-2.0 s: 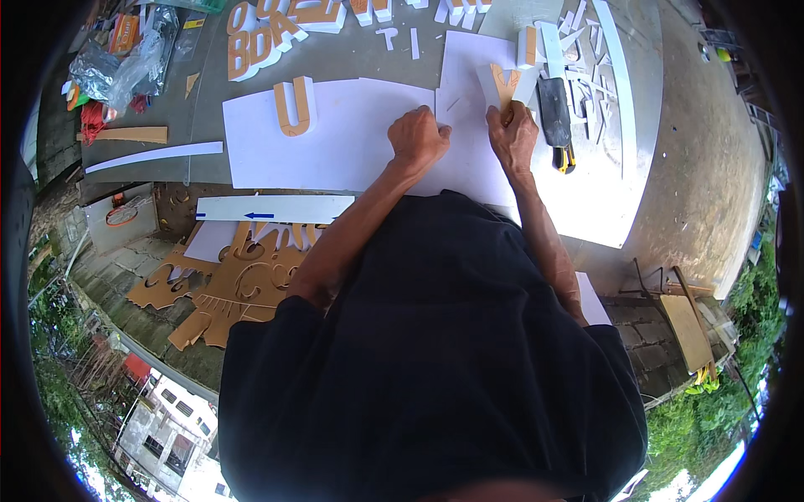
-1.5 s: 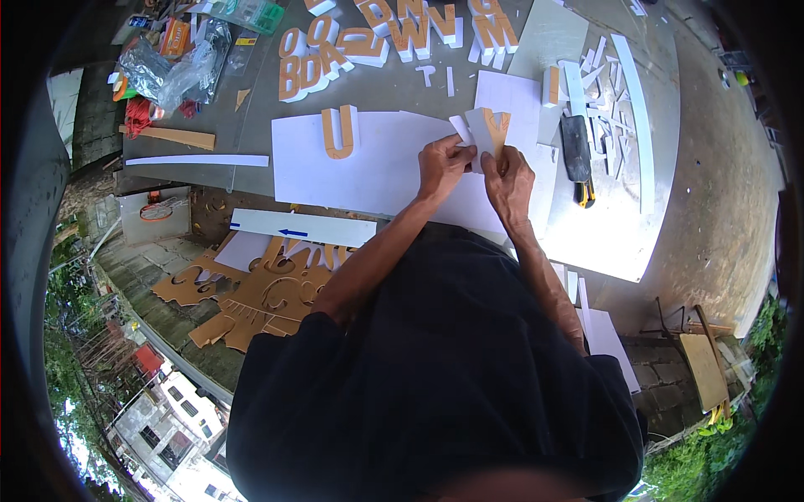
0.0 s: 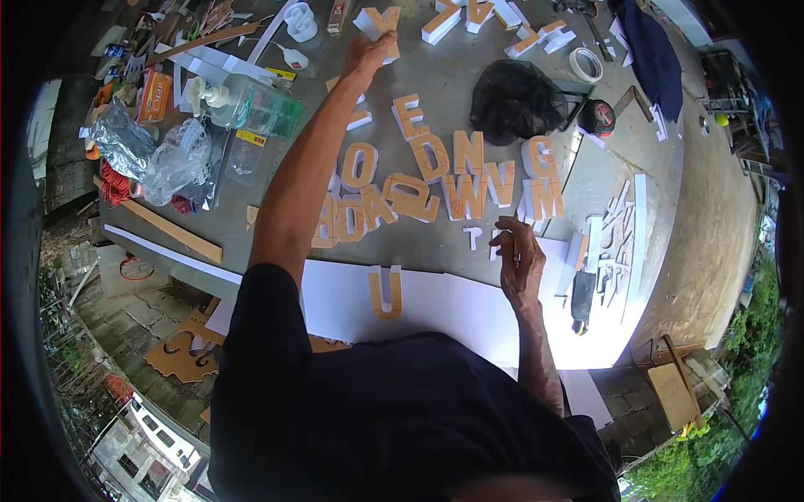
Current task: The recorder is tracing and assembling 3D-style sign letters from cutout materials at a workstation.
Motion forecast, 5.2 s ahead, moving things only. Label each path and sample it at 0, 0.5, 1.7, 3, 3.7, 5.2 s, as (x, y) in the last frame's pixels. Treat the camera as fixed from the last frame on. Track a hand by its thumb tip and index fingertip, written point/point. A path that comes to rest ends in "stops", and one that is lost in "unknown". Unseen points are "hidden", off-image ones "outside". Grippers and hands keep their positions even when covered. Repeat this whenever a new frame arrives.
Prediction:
brown and white 3D letter Y: (382, 28) (375, 12) (383, 23) stops
brown and white 3D letter L: (441, 23) (441, 23) (441, 23) (448, 23) (534, 159) (491, 315)
left hand: (395, 33)/(389, 41) (392, 24)/(375, 31) (419, 20)/(409, 22) (436, 49)/(423, 45) (482, 173)/(479, 145) (454, 247)/(483, 219)
right hand: (503, 236)/(501, 223) (501, 269)/(494, 266) (516, 277)/(501, 279) (512, 276)/(498, 279) (565, 217)/(544, 203) (512, 297)/(511, 266)

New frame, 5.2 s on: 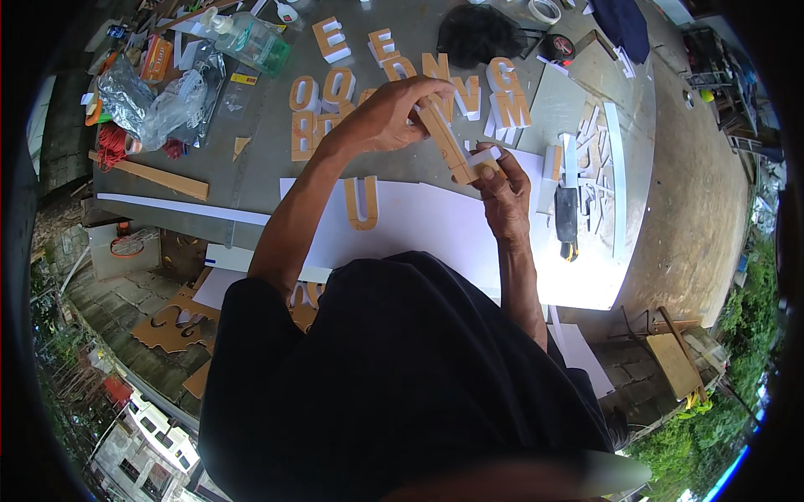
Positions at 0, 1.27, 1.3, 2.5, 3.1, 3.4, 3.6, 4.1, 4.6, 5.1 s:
brown and white 3D letter L: (451, 146) (420, 148) (419, 149) (416, 162) (419, 167) (420, 160) (425, 163) (432, 123) outside outside
yellow pencil: hidden hidden hidden (457, 213) hidden hidden hidden hidden hidden (479, 225)
left hand: (421, 135)/(445, 106) (433, 152)/(439, 144) (434, 153)/(438, 144) (433, 172)/(443, 143) (436, 177)/(440, 156) (436, 171)/(444, 146) (445, 171)/(448, 149) (454, 131)/(450, 118) (409, 8)/(405, 11) (404, 3)/outside
right hand: (481, 170)/(478, 149) (465, 175)/(460, 162) (462, 177)/(457, 163) (448, 183)/(450, 176) (464, 175)/(464, 180) (459, 172)/(451, 179) (457, 170)/(450, 176) (463, 155)/(455, 146) (473, 192)/(465, 185) (481, 226)/(477, 224)

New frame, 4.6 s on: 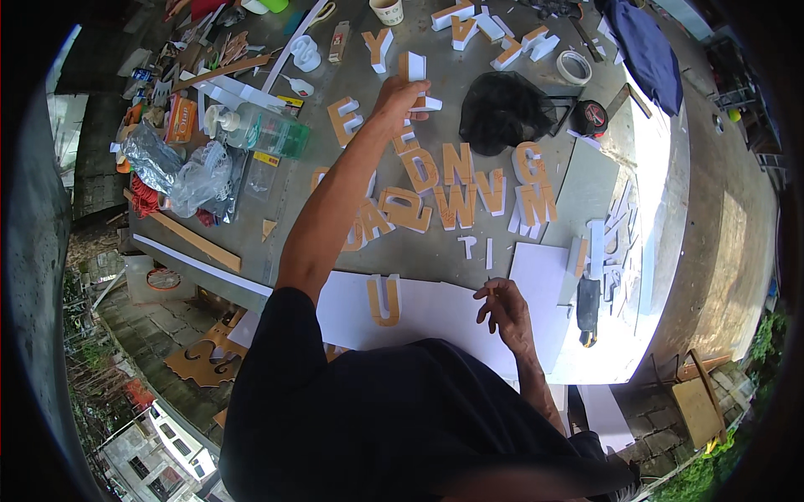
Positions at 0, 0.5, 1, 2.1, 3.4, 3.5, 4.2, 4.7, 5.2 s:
brown and white 3D letter L: (416, 80) (424, 57) (422, 53) (422, 53) (422, 53) (422, 53) hidden hidden hidden
brown and white 3D letter A: (464, 31) (464, 31) (464, 31) (459, 29) (472, 41) (489, 78) (530, 324) (518, 337) (514, 343)
left hand: (428, 85)/(425, 86) (426, 67)/(407, 64) (464, 50)/(444, 37) (461, 46)/(445, 36) (464, 60)/(452, 47) (474, 102)/(471, 81) (503, 309)/(508, 301) (499, 314)/(505, 292) (495, 329)/(505, 300)
right hand: (492, 297)/(486, 288) (502, 318)/(499, 314) (500, 320)/(497, 315) (498, 323)/(495, 318) (507, 317)/(505, 310) (526, 303)/(525, 293) (517, 339)/(542, 322) (539, 353)/(535, 349) (504, 352)/(527, 336)

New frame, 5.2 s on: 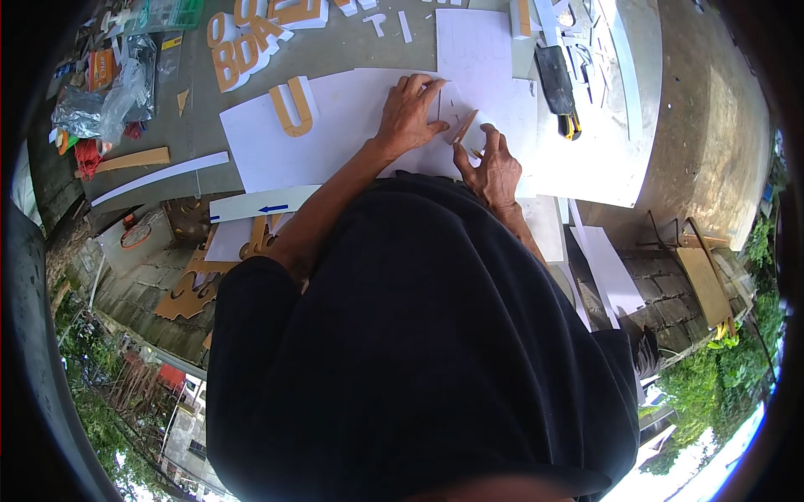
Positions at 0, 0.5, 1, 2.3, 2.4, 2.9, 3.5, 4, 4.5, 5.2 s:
brown and white 3D letter A: (469, 132) (530, 112) (527, 113) (527, 113) (527, 113) (527, 113) (527, 113) (527, 113) (527, 113) (503, 113)
yellow pencil: hidden hidden (518, 137) (473, 101) (466, 98) (478, 99) (479, 100) (476, 98) (495, 102) (515, 115)
right hand: (460, 148)/(486, 125) (546, 129)/(539, 124) (546, 125)/(514, 124) (480, 99)/(472, 101) (476, 92)/(466, 98) (457, 91)/(462, 93) (455, 91)/(459, 94) (455, 88)/(458, 91) (488, 97)/(489, 91) (507, 122)/(514, 120)

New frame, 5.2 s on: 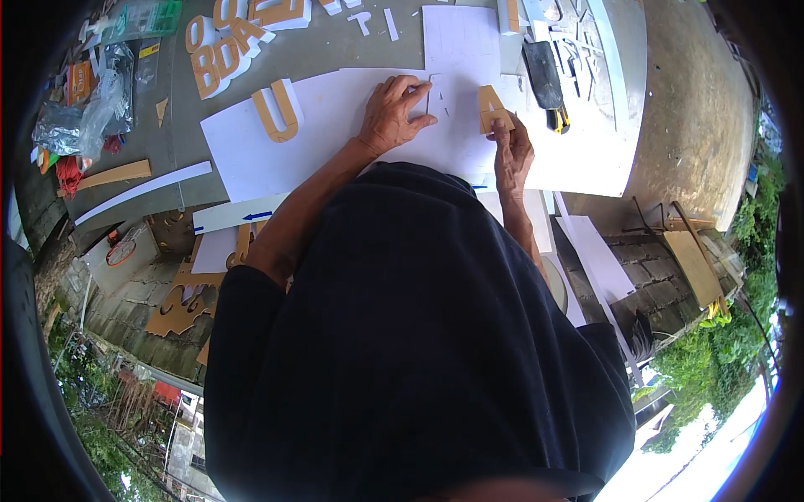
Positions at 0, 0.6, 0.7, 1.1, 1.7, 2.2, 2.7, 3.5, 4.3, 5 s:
brown and white 3D letter A: (494, 110) (477, 110) (477, 110) (477, 110) (477, 110) (476, 110) (475, 110) (475, 110) (479, 111) (468, 99)
flat white letter A cutout: (440, 98) (442, 92) (442, 92) (442, 92) (442, 92) (442, 92) (442, 92) (442, 92) (442, 92) (427, 78)
yellow pencil: (505, 112) (521, 124) (524, 126) (522, 106) (503, 111) (502, 106) (499, 107) (499, 103) (512, 127) (489, 115)
left hand: (433, 121)/(431, 89) (451, 143)/(465, 116) (452, 147)/(469, 126) (452, 146)/(469, 128) (453, 141)/(468, 129) (452, 140)/(467, 130) (453, 139)/(467, 130) (452, 138)/(467, 130) (435, 124)/(439, 65) (432, 98)/(430, 57)
right hand: (497, 119)/(503, 117) (523, 125)/(524, 107) (523, 118)/(515, 107) (529, 105)/(513, 100) (486, 106)/(485, 102) (484, 101)/(485, 96) (483, 103)/(483, 98) (483, 99)/(484, 95) (496, 131)/(505, 122) (456, 127)/(488, 96)

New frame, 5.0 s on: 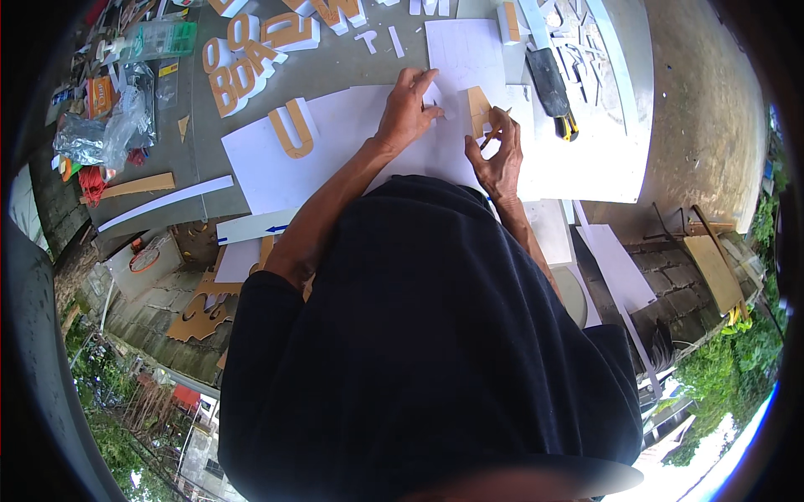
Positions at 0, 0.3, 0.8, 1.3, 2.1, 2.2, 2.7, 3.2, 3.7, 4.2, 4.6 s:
brown and white 3D letter A: (476, 113) (446, 102) (412, 66) outside outside outside outside stops
yellow pencil: (498, 128) (472, 110) (449, 77) (455, 77) (465, 110) (464, 110) (464, 112) (459, 111) (456, 111) hidden hidden
brown and white 3D letter F: hidden hidden outside outside outside outside outside outside outside outside (484, 34)
left hand: (442, 113)/(437, 73) (422, 87)/(432, 82) (418, 64)/(412, 50) outside outside outside outside unknown
right hand: (466, 141)/(495, 109) (448, 131)/(468, 93) (428, 105)/(437, 55) (443, 105)/(450, 53) (454, 124)/(459, 93) (453, 125)/(459, 92) (457, 123)/(459, 92) (453, 123)/(456, 92) (450, 127)/(450, 99) (546, 34)/(521, 39) (501, 21)/(489, 21)

